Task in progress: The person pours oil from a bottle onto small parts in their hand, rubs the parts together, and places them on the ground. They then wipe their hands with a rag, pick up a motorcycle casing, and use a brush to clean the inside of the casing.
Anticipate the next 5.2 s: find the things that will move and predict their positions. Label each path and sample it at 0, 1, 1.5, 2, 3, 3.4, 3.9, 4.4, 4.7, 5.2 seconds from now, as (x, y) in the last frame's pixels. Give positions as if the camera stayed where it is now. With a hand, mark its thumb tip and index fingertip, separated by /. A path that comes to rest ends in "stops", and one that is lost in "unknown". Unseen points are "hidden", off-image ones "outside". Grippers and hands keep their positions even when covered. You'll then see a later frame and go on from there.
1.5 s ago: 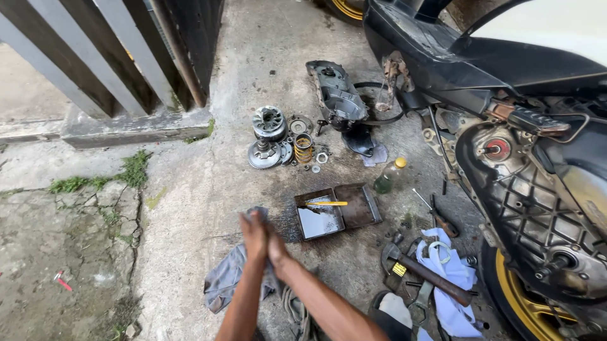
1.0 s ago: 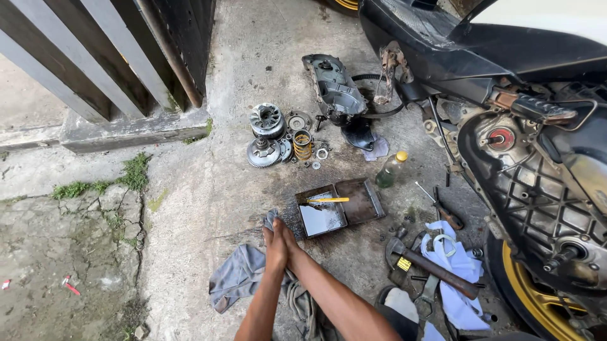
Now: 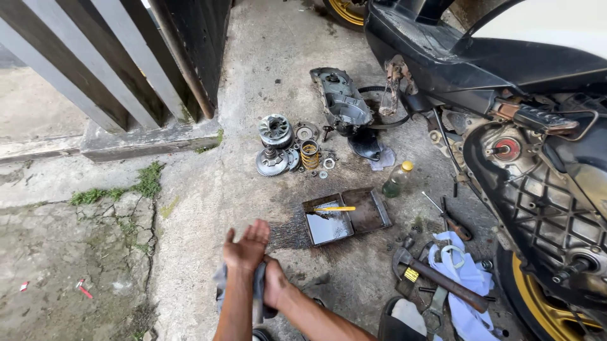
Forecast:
gray rag: (242, 289) (254, 274) (253, 277) (242, 285) (227, 293) (245, 279) (283, 294) (316, 294) stops
two-compartment metal tray: (346, 216) (346, 216) (346, 216) (346, 216) (346, 216) (346, 216) (346, 216) (349, 218) (349, 217) (363, 221)
left hand: (233, 226)/(251, 224) (232, 237)/(251, 250) (264, 247)/(258, 241) (257, 244)/(268, 244) (253, 275)/(246, 256) (248, 282)/(243, 280) (271, 274)/(274, 282) (310, 248)/(305, 248) (320, 242)/(313, 238) (331, 273)/(329, 275)
right hand: (270, 244)/(254, 253) (260, 243)/(248, 264) (291, 231)/(268, 242) (283, 230)/(254, 244) (237, 287)/(239, 274) (257, 291)/(258, 272) (293, 298)/(292, 283) (347, 233)/(351, 249) (353, 234)/(354, 242) (375, 237)/(377, 245)

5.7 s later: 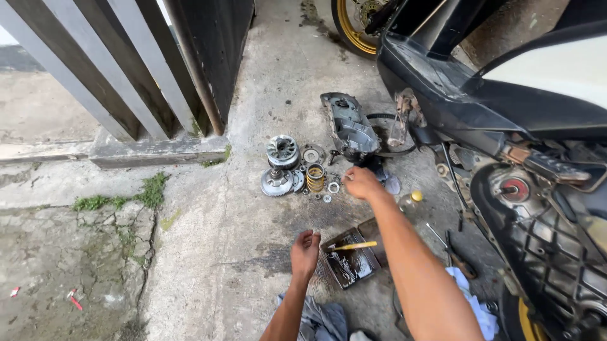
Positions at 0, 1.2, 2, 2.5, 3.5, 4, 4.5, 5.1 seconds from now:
gray motorcycle casing: (349, 125) (365, 107) (369, 85) (307, 109) (293, 233) stops
left hand: (318, 234)/(312, 233) (359, 139)/(338, 135) (355, 126)/(335, 114) (270, 163)/(262, 136) (231, 248)/(244, 228) (246, 234)/(251, 226) (242, 244)/(241, 220) (244, 249)/(246, 227)
right hand: (344, 183)/(346, 178) (378, 139)/(381, 137) (378, 125)/(388, 123) (353, 105)/(333, 113) (317, 242)/(319, 242) (318, 241)/(322, 242) (320, 248)/(325, 247) (322, 245)/(327, 240)

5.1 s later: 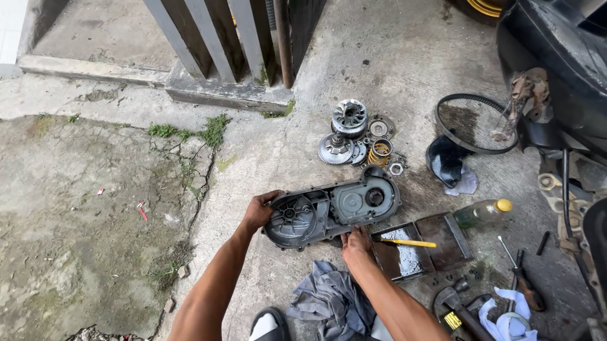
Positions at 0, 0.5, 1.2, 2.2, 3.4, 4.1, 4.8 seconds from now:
gray rag: (330, 298) (330, 298) (330, 298) (330, 298) (330, 298) (348, 331) outside
two-compartment metal tray: (421, 246) (421, 246) (421, 246) (421, 246) (421, 246) (424, 254) (386, 265)
yellow toothbrush: (410, 242) (410, 242) (410, 242) (410, 242) (410, 242) (410, 242) (367, 262)
gray motorcycle casing: (330, 212) (331, 211) (332, 216) (333, 223) (339, 229) stops
left hand: (277, 213)/(283, 193) (274, 224)/(267, 198) (283, 328)/(289, 317) (289, 245)/(289, 227) (302, 288)/(300, 273) outside/(346, 339) (349, 289)/(342, 264)
right hand: (357, 227)/(363, 223) (344, 250)/(343, 242) (338, 248)/(333, 240) (365, 202)/(366, 195) (436, 251)/(431, 249) (423, 252)/(421, 249) (385, 265)/(382, 263)

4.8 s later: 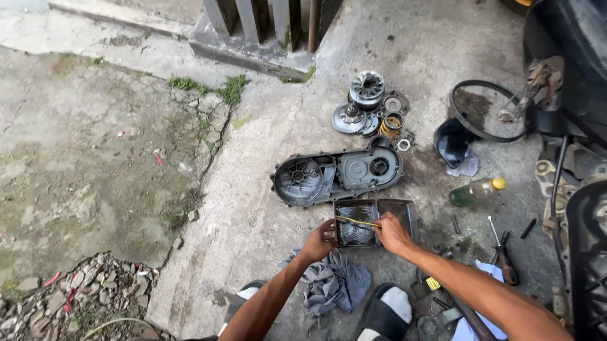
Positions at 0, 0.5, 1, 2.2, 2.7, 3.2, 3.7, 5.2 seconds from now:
yellow toothbrush: (358, 222) (357, 221) (358, 228) (370, 228) stops
dark-handled brush with yellow label: (432, 284) (432, 284) (432, 284) (432, 284) (432, 284) (458, 291) (380, 200) (359, 205)
claw hammer: (465, 309) (465, 309) (465, 309) (465, 309) (465, 309) (444, 303) (439, 283) (439, 283)
left hand: (338, 238)/(335, 218) (334, 248)/(334, 225) (345, 281)/(339, 257) (277, 206)/(282, 189) (288, 213)/(295, 195) (281, 209)/(286, 197) (274, 206)/(277, 194) (274, 196)/(280, 177)
right hand: (374, 226)/(371, 224) (381, 227)/(374, 222) (375, 229)/(369, 222) (502, 265)/(498, 262) (453, 278)/(443, 262) (472, 302)/(477, 293) (399, 203)/(406, 200) (357, 215)/(350, 210)

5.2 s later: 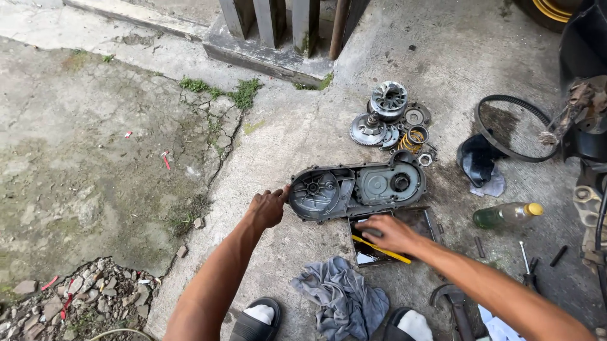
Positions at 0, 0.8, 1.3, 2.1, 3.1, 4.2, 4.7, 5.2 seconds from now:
dark-handled brush with yellow label: (370, 230) (323, 184) (320, 181) (336, 193) (334, 193) (331, 200) (332, 204) (332, 199)
left hand: (277, 209)/(284, 189) (275, 209)/(286, 195) (275, 210)/(286, 193) (286, 212)/(289, 189) (294, 218)/(289, 193) stops
right hand: (365, 236)/(357, 230) (324, 188)/(316, 181) (321, 188)/(314, 182) (330, 196)/(331, 190) (329, 193)/(327, 188) (327, 205)/(324, 199) stops

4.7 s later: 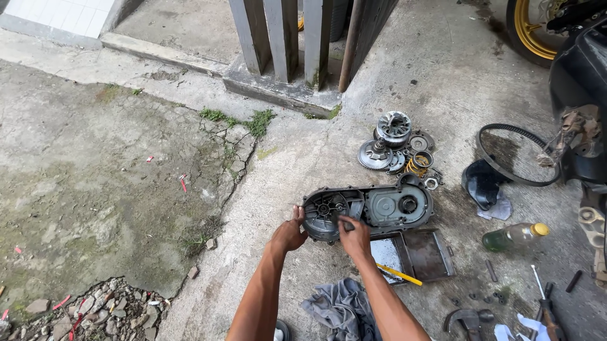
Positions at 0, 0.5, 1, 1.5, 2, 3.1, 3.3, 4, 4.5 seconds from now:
dark-handled brush with yellow label: (344, 222) (344, 217) (343, 219) (341, 225) (330, 228) (328, 230) (332, 230) (326, 227) (322, 211)
right hand: (340, 222)/(337, 218) (338, 222)/(335, 217) (337, 220)/(335, 216) (334, 225)/(331, 222) (327, 229)/(321, 225) (326, 238)/(321, 235) (330, 234)/(325, 231) (325, 232)/(320, 230) (321, 211)/(321, 206)

